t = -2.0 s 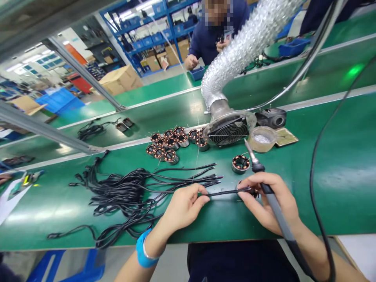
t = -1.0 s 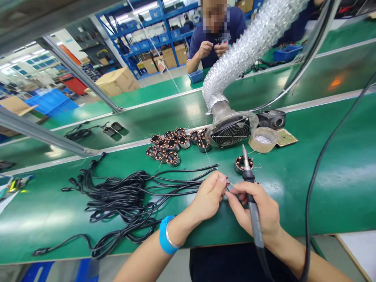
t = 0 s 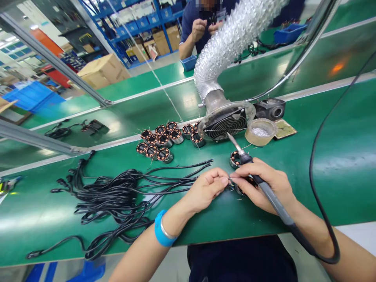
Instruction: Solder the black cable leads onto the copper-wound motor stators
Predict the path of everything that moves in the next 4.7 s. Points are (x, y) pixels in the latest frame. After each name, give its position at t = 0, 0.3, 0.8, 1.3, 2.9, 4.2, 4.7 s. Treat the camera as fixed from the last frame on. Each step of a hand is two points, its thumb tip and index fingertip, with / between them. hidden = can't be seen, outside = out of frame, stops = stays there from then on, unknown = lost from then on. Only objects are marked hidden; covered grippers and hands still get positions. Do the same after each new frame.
grey and black soldering iron: (267, 190) (282, 187) (307, 196) (298, 198) hidden (264, 196) (286, 199)
black cable: (125, 227) (131, 222) (133, 224) (132, 223) (133, 223) (133, 224) (133, 227)
right hand: (236, 176)/(236, 174) (250, 172)/(246, 166) (274, 188)/(268, 182) (267, 191)/(259, 185) unknown

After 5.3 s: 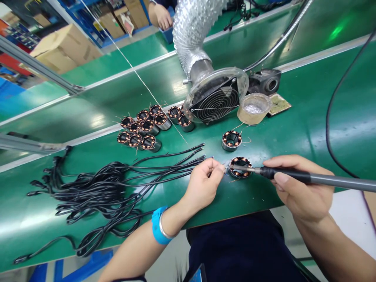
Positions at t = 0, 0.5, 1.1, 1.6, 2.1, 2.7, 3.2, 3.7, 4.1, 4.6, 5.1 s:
grey and black soldering iron: (310, 179) (307, 200) (322, 200) (286, 191) (262, 193) (269, 193) (267, 189) (327, 199) (323, 198) (317, 219) (342, 218)
right hand: (275, 170)/(265, 164) (269, 187)/(260, 181) (277, 188)/(271, 176) (250, 170)/(249, 159) (237, 174)/(231, 170) (235, 181)/(239, 167) (239, 174)/(240, 163) (286, 185)/(274, 174) (280, 185)/(273, 176) (274, 200)/(265, 190) (290, 197)/(289, 180)

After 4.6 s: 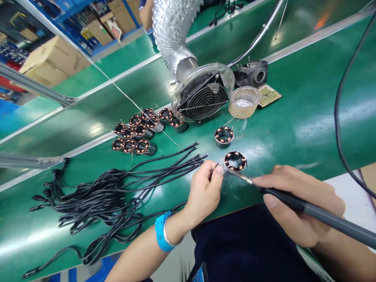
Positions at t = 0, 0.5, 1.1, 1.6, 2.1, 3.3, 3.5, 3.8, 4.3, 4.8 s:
grey and black soldering iron: (305, 208) (329, 204) (309, 131) (263, 168) (256, 175) (245, 171) (241, 177) (257, 180) (262, 153) (255, 153)
copper-wound motor stator: (235, 162) (235, 162) (235, 162) (234, 161) (233, 160) hidden hidden (237, 171) (241, 181) (241, 181)
copper-wound motor stator: (224, 136) (224, 136) (224, 136) (224, 136) (224, 136) (224, 136) (224, 136) (224, 136) (235, 153) (233, 149)
left hand: (220, 166)/(219, 178) (220, 165)/(219, 177) (219, 166)/(219, 177) (224, 166)/(220, 172) (224, 165)/(218, 172) (217, 169)/(219, 177) (215, 175)/(225, 168) (204, 158)/(215, 160) (217, 154)/(223, 165) (215, 147)/(214, 148)
right hand: (265, 192)/(254, 183) (281, 187)/(276, 171) (276, 121)/(274, 109) (234, 160)/(234, 154) (231, 165)/(226, 162) (224, 166)/(216, 164) (226, 162)/(217, 162) (230, 175)/(230, 163) (235, 162)/(238, 137) (231, 159)/(233, 138)

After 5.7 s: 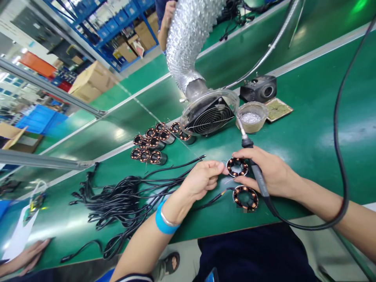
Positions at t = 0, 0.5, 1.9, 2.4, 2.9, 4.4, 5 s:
grey and black soldering iron: (257, 174) (258, 174) hidden hidden hidden (249, 177) (244, 184)
copper-wound motor stator: (237, 167) (237, 168) hidden hidden hidden (234, 176) (234, 176)
black cable: hidden hidden (144, 204) (69, 203) (98, 208) (130, 199) (131, 196)
left hand: (230, 166)/(224, 176) (232, 177)/(227, 186) (178, 196)/(178, 193) (65, 193)/(73, 202) (143, 187)/(136, 192) (210, 170)/(216, 186) (216, 182)/(216, 182)

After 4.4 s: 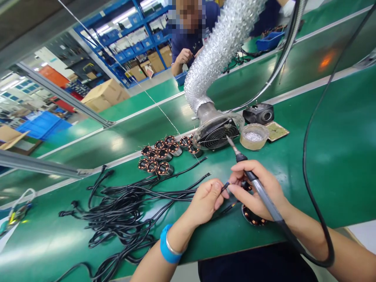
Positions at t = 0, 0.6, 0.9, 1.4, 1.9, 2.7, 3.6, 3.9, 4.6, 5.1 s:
grey and black soldering iron: (260, 188) (256, 194) (263, 195) (259, 193) (260, 195) (264, 184) (299, 182) (292, 187) (294, 194) (291, 194)
black cable: (147, 205) (149, 203) (147, 203) (143, 205) (140, 202) (146, 194) (154, 190) stops
left hand: (223, 181)/(227, 197) (228, 192)/(226, 195) (226, 188)/(227, 194) (225, 187)/(225, 193) (228, 180)/(229, 188) (229, 173)/(225, 182) (228, 174)/(228, 183) stops
right hand: (230, 187)/(232, 172) (231, 190)/(232, 178) (234, 187)/(235, 175) (232, 188)/(231, 172) (231, 183)/(229, 175) (241, 174)/(230, 165) (268, 178)/(264, 172) (265, 184)/(257, 176) (267, 188)/(257, 176) (263, 188)/(255, 178)

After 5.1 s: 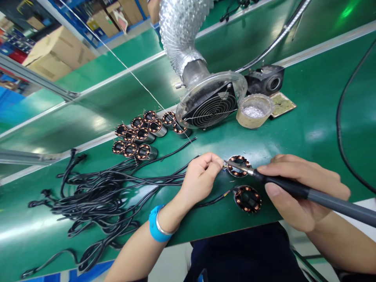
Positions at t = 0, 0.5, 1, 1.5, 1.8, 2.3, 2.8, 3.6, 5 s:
grey and black soldering iron: (308, 193) (316, 193) (315, 188) (268, 183) (261, 186) (263, 177) (299, 185) (319, 194) (272, 191)
black cable: (128, 183) (128, 183) (128, 183) (124, 188) (122, 188) (123, 189) (126, 189) (128, 189) (130, 190)
left hand: (221, 160)/(220, 170) (221, 160)/(220, 170) (224, 161)/(220, 171) (229, 169)/(224, 175) (229, 167)/(221, 175) (224, 166)/(218, 173) stops
right hand: (266, 181)/(258, 171) (273, 180)/(264, 168) (268, 171)/(272, 151) (235, 167)/(229, 164) (233, 169)/(223, 166) (235, 166)/(229, 155) (261, 169)/(257, 149) (276, 187)/(264, 179) (235, 172)/(230, 170)

